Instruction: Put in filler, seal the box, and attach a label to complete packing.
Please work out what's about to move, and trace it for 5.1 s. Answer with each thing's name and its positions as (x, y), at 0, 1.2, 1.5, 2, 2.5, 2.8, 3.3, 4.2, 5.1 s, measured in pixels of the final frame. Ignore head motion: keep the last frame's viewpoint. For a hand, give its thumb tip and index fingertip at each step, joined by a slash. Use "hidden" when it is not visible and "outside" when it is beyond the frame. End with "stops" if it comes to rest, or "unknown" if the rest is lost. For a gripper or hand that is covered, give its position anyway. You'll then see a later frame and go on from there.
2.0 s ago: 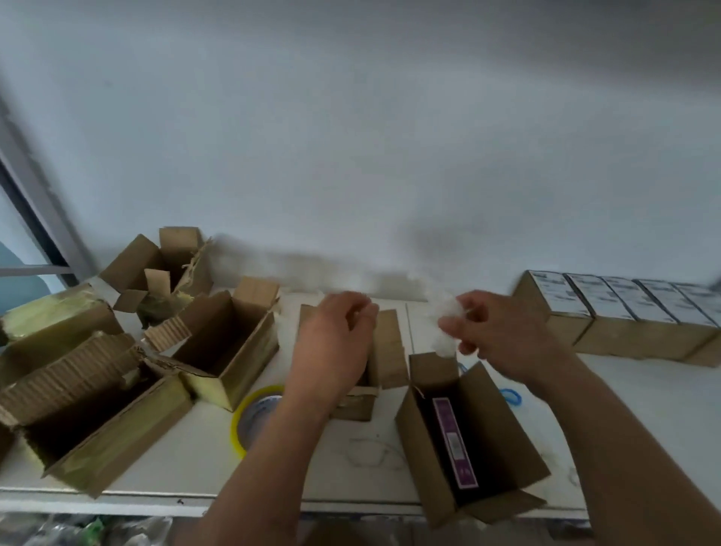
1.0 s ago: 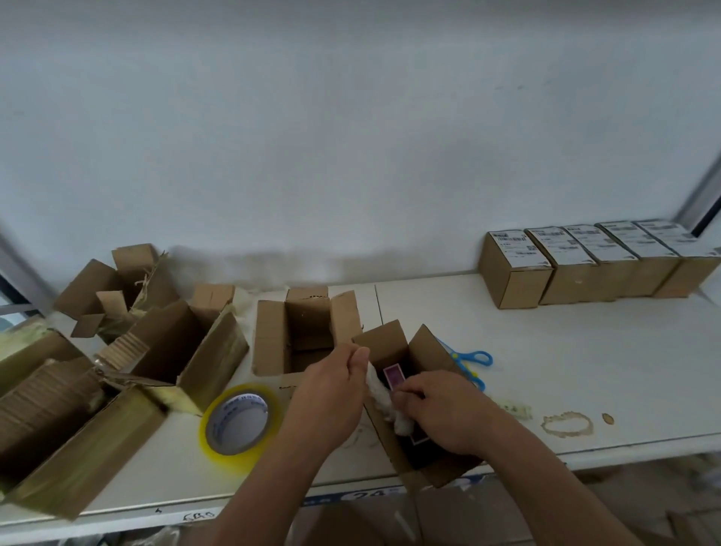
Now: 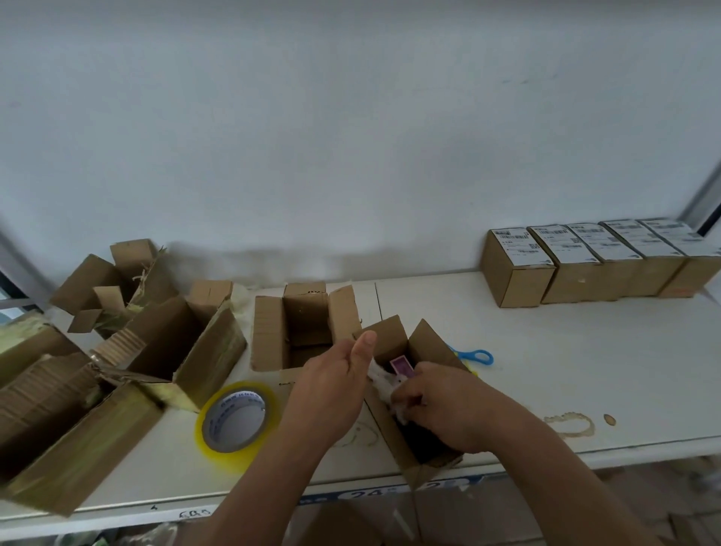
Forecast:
small cardboard shipping box: (415, 405) (433, 409) stops
white filler wad: (386, 388) hidden hidden hidden hidden hidden hidden (425, 427) (425, 427)
white filler wad: hidden hidden hidden hidden hidden (258, 322) (259, 298) (480, 329) (472, 324)
open cardboard box with yellow tape: (180, 349) (195, 354) (203, 349) (209, 352) (202, 359) (201, 362) (198, 363) (178, 356) (178, 356)
purple product carton: (406, 374) hidden hidden hidden hidden hidden hidden (446, 411) (446, 411)
left hand: (368, 333)/(367, 367) (186, 263)/(185, 267) (173, 257)/(178, 263) (173, 273)/(175, 280) (180, 272)/(182, 278) (187, 271)/(188, 275) (204, 262)/(208, 266) (385, 324)/(389, 328) (420, 344)/(418, 335)
right hand: (398, 403)/(381, 395) (224, 261)/(222, 267) (229, 270)/(238, 277) (233, 293)/(246, 292) (250, 305)/(239, 286) (258, 314)/(266, 311) (268, 268)/(273, 267) (441, 333)/(480, 317) (481, 340)/(487, 346)

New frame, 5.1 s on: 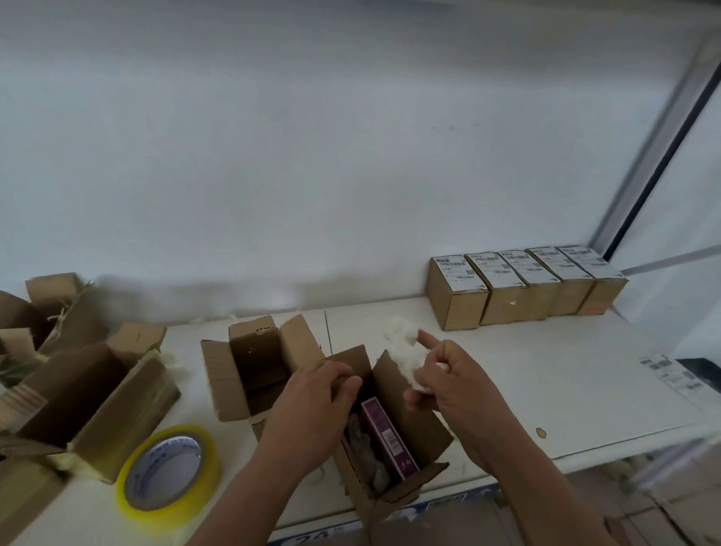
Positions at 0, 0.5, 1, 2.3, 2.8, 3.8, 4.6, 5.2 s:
small cardboard shipping box: (389, 439) (383, 440) (391, 443) (397, 446) (396, 439) (389, 427) (387, 433) (368, 436)
white filler wad: (406, 351) (397, 377) (398, 385) (386, 392) (387, 411) (411, 435) hidden hidden
purple product carton: (389, 438) (393, 445) (399, 445) (399, 451) (392, 455) (401, 437) stops
left hand: (359, 373)/(359, 364) (380, 405)/(390, 391) (394, 438)/(397, 427) (420, 459)/(407, 430) (417, 458)/(397, 444) (401, 378)/(392, 358) (409, 381)/(398, 373) (348, 346)/(371, 363)
right hand: (415, 366)/(421, 372) (411, 387)/(392, 359) (411, 395)/(411, 397) (396, 418)/(387, 413) (417, 438)/(422, 442) (431, 480)/(412, 423) (409, 442)/(413, 380) (400, 462)/(396, 404)

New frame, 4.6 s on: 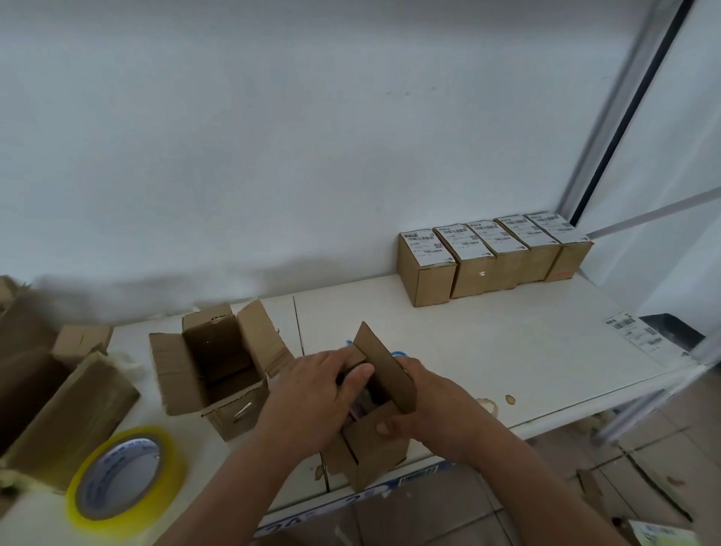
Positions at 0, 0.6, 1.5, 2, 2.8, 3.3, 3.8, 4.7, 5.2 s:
small cardboard shipping box: (370, 411) (348, 421) (348, 417) (347, 414) (347, 413) (347, 410) (338, 393) (346, 420) (346, 420)
yellow tape roll: (125, 482) (125, 482) (125, 482) (125, 482) (125, 482) (125, 482) (124, 490) (120, 508) (253, 441)
left hand: (368, 362)/(362, 354) (299, 331)/(329, 346) (311, 355)/(304, 330) (325, 368)/(306, 352) (324, 360)/(322, 350) (325, 357)/(322, 358) (162, 434)/(170, 419) outside/(15, 459) (52, 399)/(156, 405)
right hand: (374, 422)/(377, 360) (364, 443)/(360, 385) (371, 406)/(371, 386) (367, 406)/(377, 378) (355, 408)/(374, 378) (355, 402)/(379, 373) (251, 454)/(258, 417) (139, 544)/(132, 501) (239, 483)/(251, 457)

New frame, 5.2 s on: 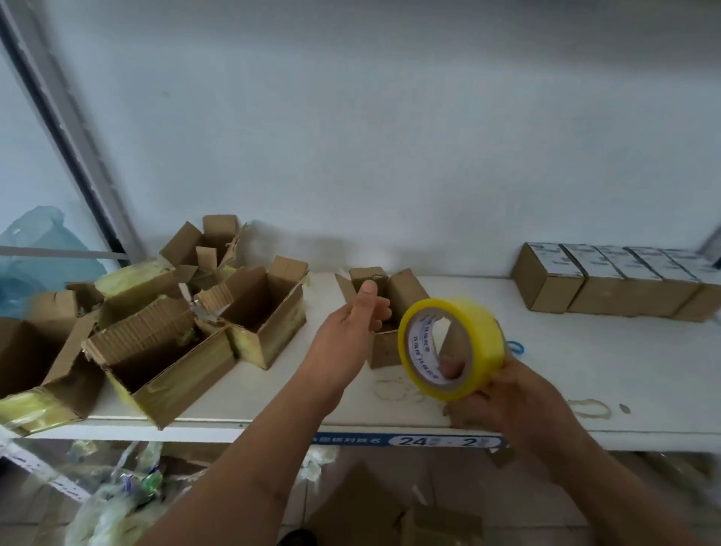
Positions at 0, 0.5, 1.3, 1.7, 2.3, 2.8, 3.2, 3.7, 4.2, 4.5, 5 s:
small cardboard shipping box: (462, 377) (462, 377) (462, 377) (462, 377) (484, 363) (497, 349) (497, 349) (487, 357) (495, 366) (496, 370) (496, 373)
yellow tape roll: (451, 348) (522, 305) (550, 314) (576, 353) (537, 386) (520, 372) (521, 365) (514, 370) (514, 370) (540, 425) (528, 457)
small empty open cardboard box: (385, 306) (385, 306) (385, 306) (385, 306) (385, 306) (385, 306) (370, 298) (354, 292) (360, 303) stops
left hand: (369, 278)/(396, 306) (479, 287)/(478, 296) (521, 269)/(527, 275) (518, 269)/(518, 276) (472, 294)/(473, 299) (468, 295)/(469, 301) (464, 305)/(460, 311) (446, 327)/(440, 331) (507, 326)/(480, 340) (507, 323)/(484, 333) (501, 322)/(492, 321)
right hand: (453, 365)/(443, 361) (568, 322)/(523, 293) (586, 337)/(602, 316) (589, 321)/(568, 343) (530, 330)/(529, 358) (507, 313)/(501, 344) (519, 303)/(497, 338) (511, 314)/(506, 343) (514, 324)/(506, 345) (529, 366)/(526, 388) (515, 398)/(515, 422)

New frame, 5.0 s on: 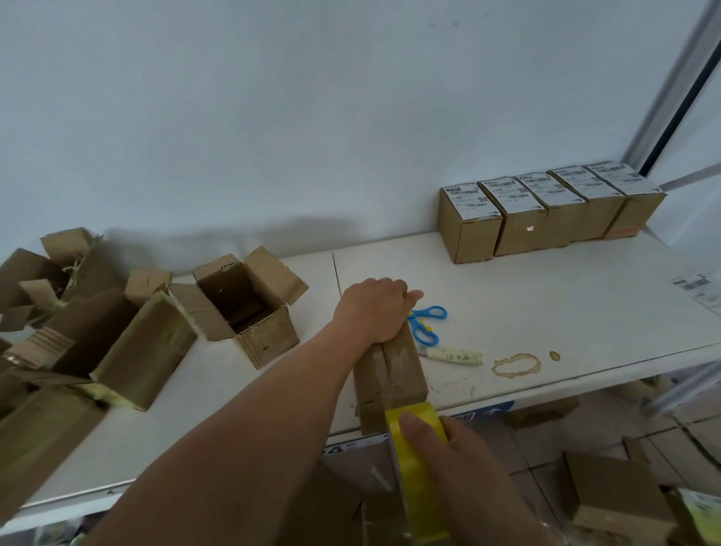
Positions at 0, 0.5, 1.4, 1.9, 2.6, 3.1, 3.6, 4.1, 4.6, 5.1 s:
small cardboard shipping box: (389, 366) (385, 374) (370, 341) (368, 339) (376, 346) stops
yellow tape roll: (419, 473) (395, 470) (391, 459) (390, 455) (398, 447) (374, 460) stops
cream utility knife: (453, 356) (453, 356) (453, 356) (453, 356) (453, 356) (436, 356) (441, 340) (398, 403) (442, 390) (436, 369)
left hand: (408, 293)/(403, 291) (418, 318)/(395, 313) (420, 355)/(379, 306) (405, 360)/(376, 299) (391, 396)/(393, 398) (385, 397)/(386, 398) (382, 401)/(376, 401) (379, 394)/(375, 401) (376, 396)/(371, 390) (390, 391)/(382, 393)
right hand: (403, 400)/(406, 429) (382, 414)/(385, 435) (372, 411)/(373, 429) (368, 402)/(373, 420) (399, 387)/(396, 416) (439, 362)/(440, 340) (439, 341)/(443, 341) (384, 398)/(386, 393) (443, 385)/(448, 394) (440, 332)/(453, 328)

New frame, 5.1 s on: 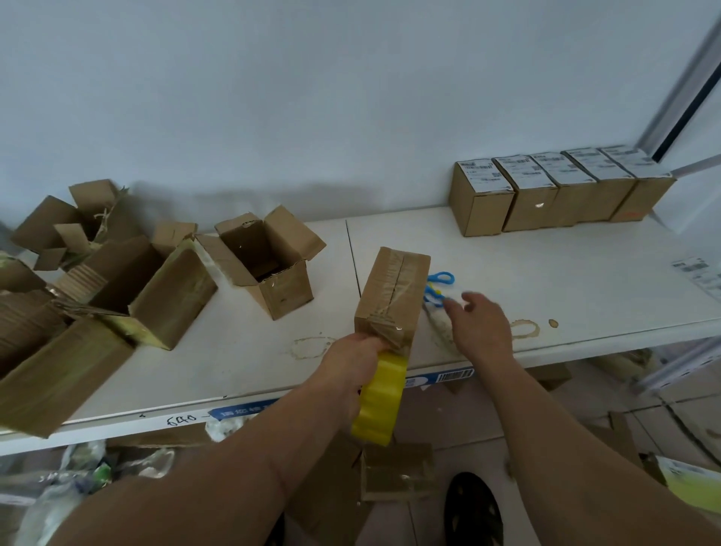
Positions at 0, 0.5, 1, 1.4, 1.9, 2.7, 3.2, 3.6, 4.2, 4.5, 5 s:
yellow tape roll: (380, 397) (364, 407) (365, 408) (349, 407) (310, 376) (314, 371) (317, 371) (311, 371) (241, 345) (254, 347) (261, 345)
left hand: (400, 339)/(391, 343) (376, 350)/(378, 348) (377, 351)/(379, 348) (360, 348)/(365, 348) (311, 321)/(319, 326) (302, 316)/(305, 290) (306, 325)/(312, 328) (295, 322)/(301, 328) (284, 328)/(280, 324) (318, 302)/(314, 298) (402, 251)/(394, 233)
right hand: (448, 292)/(460, 292) (375, 324)/(380, 301) (379, 328)/(384, 301) (374, 329)/(383, 296) (319, 354)/(335, 322) (327, 325)/(320, 323) (327, 327)/(318, 328) (314, 333)/(310, 312) (344, 304)/(346, 291) (371, 316)/(401, 275) (370, 319)/(417, 273)

